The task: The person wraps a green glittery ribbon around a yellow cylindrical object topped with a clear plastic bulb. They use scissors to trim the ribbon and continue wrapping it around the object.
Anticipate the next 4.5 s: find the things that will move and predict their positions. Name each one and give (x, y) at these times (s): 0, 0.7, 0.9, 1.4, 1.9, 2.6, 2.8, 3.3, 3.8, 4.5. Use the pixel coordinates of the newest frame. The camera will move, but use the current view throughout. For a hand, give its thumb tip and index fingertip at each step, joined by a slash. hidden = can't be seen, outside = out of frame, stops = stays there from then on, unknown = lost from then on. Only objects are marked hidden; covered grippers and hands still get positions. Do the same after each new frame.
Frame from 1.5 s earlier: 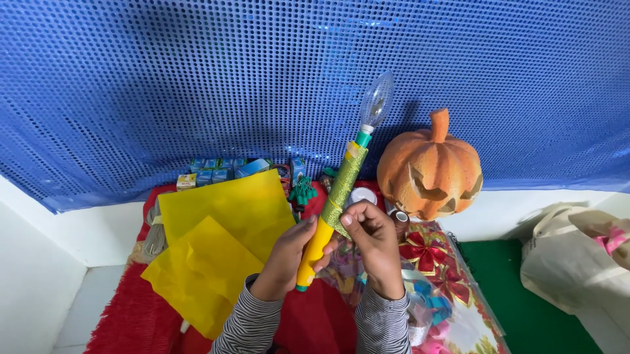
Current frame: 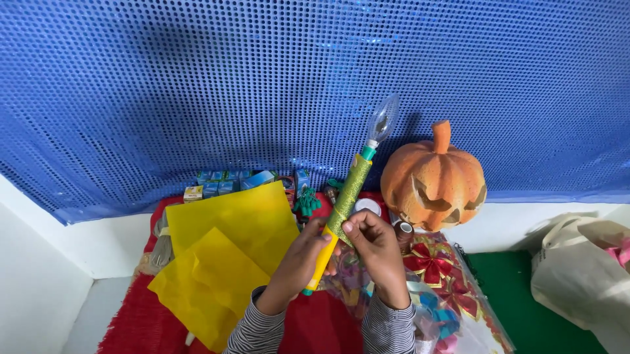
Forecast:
yellow candle-shaped tube with clear bulb: (348, 197) (341, 199) (335, 197) (336, 199) (339, 200) (330, 196) (331, 196) (333, 196) (334, 197) (345, 198)
green glittery ribbon: (346, 201) (339, 202) (334, 200) (335, 201) (338, 202) (330, 199) (330, 199) (332, 198) (334, 199) (344, 202)
left hand: (328, 234)/(340, 228) (325, 230)/(341, 226) (320, 228)/(327, 215) (319, 231)/(327, 218) (319, 230)/(327, 215) (312, 227)/(317, 214) (316, 226)/(318, 212) (315, 228)/(317, 211) (318, 227)/(319, 213) (324, 234)/(328, 219)

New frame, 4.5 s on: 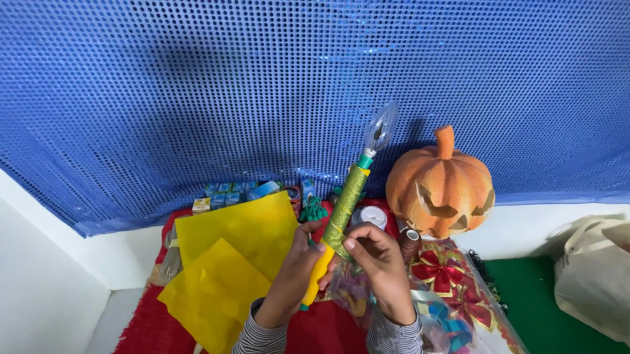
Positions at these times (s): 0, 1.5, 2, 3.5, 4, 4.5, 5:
yellow candle-shaped tube with clear bulb: (345, 207) (350, 215) (370, 216) (359, 206) (366, 211) (377, 214) (377, 210)
green glittery ribbon: (343, 211) (349, 219) (367, 220) (357, 210) (362, 217) (372, 223) (372, 220)
left hand: (324, 244)/(328, 229) (324, 242)/(346, 239) (338, 252)/(340, 241) (333, 248)/(351, 273) (334, 248)/(354, 278) (345, 255)/(361, 286) (342, 250)/(352, 274)
right hand: (346, 241)/(345, 244) (340, 250)/(334, 241) (354, 244)/(363, 258) (353, 242)/(353, 249) (355, 247)/(348, 242) (362, 256)/(345, 249) (359, 248)/(351, 241)

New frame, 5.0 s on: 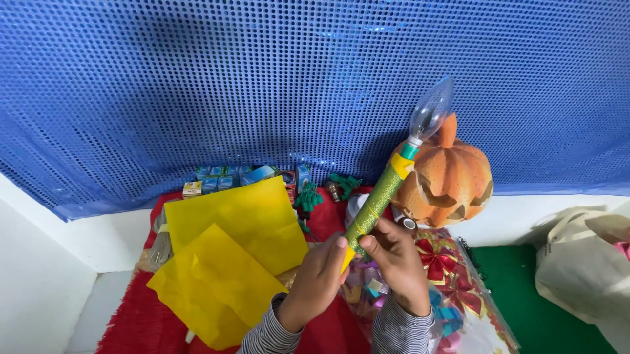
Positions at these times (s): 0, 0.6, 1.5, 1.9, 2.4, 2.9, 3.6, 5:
yellow candle-shaped tube with clear bulb: (380, 199) (379, 202) (372, 192) (357, 186) (356, 188) (354, 185) (360, 184) (370, 194)
green glittery ribbon: (374, 208) (373, 210) (368, 198) (352, 195) (351, 194) (349, 194) (353, 199) (365, 203)
left hand: (343, 239)/(351, 263) (344, 241)/(353, 266) (349, 239)/(338, 246) (338, 234)/(331, 254) (337, 235)/(329, 254) (331, 230)/(333, 259) (321, 227)/(340, 266) (337, 229)/(342, 275)
right hand: (361, 238)/(352, 230) (358, 241)/(351, 235) (350, 224)/(349, 216) (354, 228)/(349, 224) (344, 228)/(343, 233) (344, 233)/(345, 242) (345, 234)/(350, 244) (348, 245)/(340, 236)

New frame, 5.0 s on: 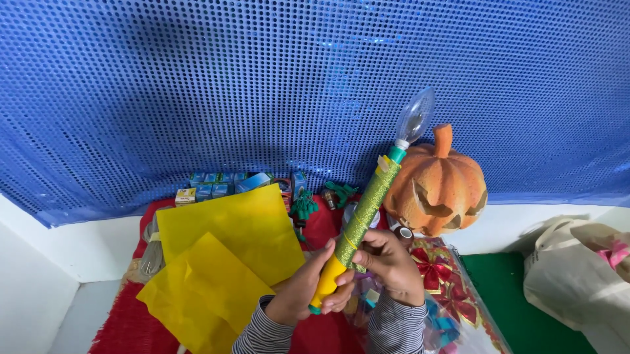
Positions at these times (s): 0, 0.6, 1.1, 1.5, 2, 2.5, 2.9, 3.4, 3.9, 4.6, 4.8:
yellow candle-shaped tube with clear bulb: (369, 204) (356, 205) (327, 203) (317, 201) (302, 201) (296, 207) (299, 206) (302, 204) (292, 199) stops
green glittery ribbon: (364, 212) (353, 212) (326, 211) (318, 211) (308, 215) (305, 222) (309, 224) (310, 222) (302, 218) stops
left hand: (336, 239)/(341, 286) (330, 235)/(329, 221) (330, 237)/(321, 246) (326, 238)/(320, 242) (316, 237)/(323, 228) (311, 247)/(331, 237) (312, 250)/(333, 239) (313, 244)/(329, 219) (303, 239)/(318, 212) stops
right hand: (348, 255)/(339, 246) (338, 250)/(343, 258) (328, 255)/(325, 241) (332, 252)/(334, 254) (336, 247)/(334, 244) (337, 253)/(335, 251) (338, 257)/(337, 254) (335, 255)/(337, 251) (329, 250)/(328, 249) (325, 253)/(317, 265) (326, 253)/(318, 263)

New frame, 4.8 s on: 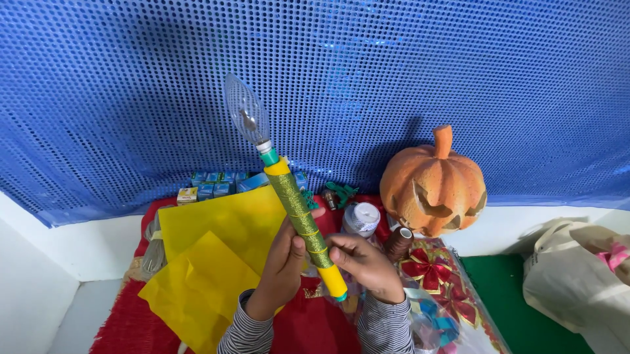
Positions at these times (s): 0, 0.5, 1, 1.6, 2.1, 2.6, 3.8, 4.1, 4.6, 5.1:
yellow candle-shaped tube with clear bulb: (291, 199) (288, 206) (282, 226) (277, 228) (267, 235) (273, 224) (314, 182) (298, 188) (300, 189) (269, 175)
green glittery ribbon: (301, 217) (300, 221) (302, 239) (297, 239) (287, 247) (287, 235) (319, 197) (304, 201) (298, 196) (272, 191)
left hand: (301, 237)/(320, 210) (290, 236)/(267, 194) (273, 224)/(264, 198) (257, 215)/(252, 249) (249, 218)/(264, 218) (238, 221)/(269, 204) (334, 247)/(337, 238) (327, 242)/(319, 238) (299, 226)/(286, 224) (285, 228)/(273, 224)
right hand: (326, 251)/(318, 261) (326, 259)/(329, 256) (326, 270)/(332, 255) (323, 273)/(332, 255) (307, 275)/(319, 259) (311, 273)/(324, 264) (333, 246)/(336, 240) (324, 239)/(325, 236) (393, 223)/(387, 226) (487, 278)/(467, 289)

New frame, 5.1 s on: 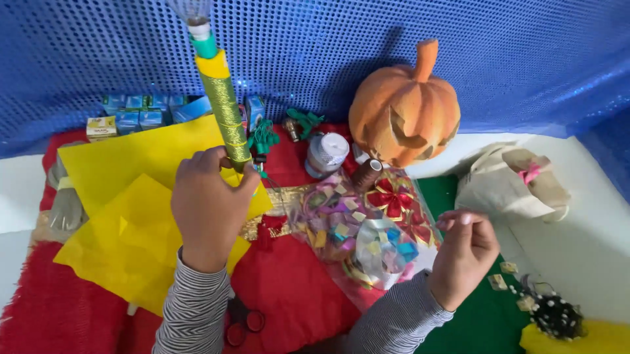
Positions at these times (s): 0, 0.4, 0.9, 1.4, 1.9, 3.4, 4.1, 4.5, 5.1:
yellow candle-shaped tube with clear bulb: (222, 98) (212, 100) (209, 109) (159, 106) (182, 102) (264, 118) (250, 114) stops
green glittery ribbon: (228, 120) (222, 122) (222, 127) (183, 125) (204, 124) (273, 142) (261, 138) stops
scissors with black and red handles: (239, 315) (239, 315) (239, 315) (237, 303) (279, 300) (386, 291) (381, 289) stops
left hand: (249, 165)/(232, 161) (247, 168)/(232, 166) (254, 168)/(236, 169) (240, 173)/(221, 164) (255, 176)/(239, 167) (296, 193)/(277, 186) (287, 190)/(269, 179) stops
right hand: (466, 211)/(445, 222) (406, 236)/(403, 229) (354, 256)/(352, 247) (239, 318)/(243, 313) (290, 325)/(292, 307) (408, 312)/(376, 307) (400, 314)/(372, 303) stops

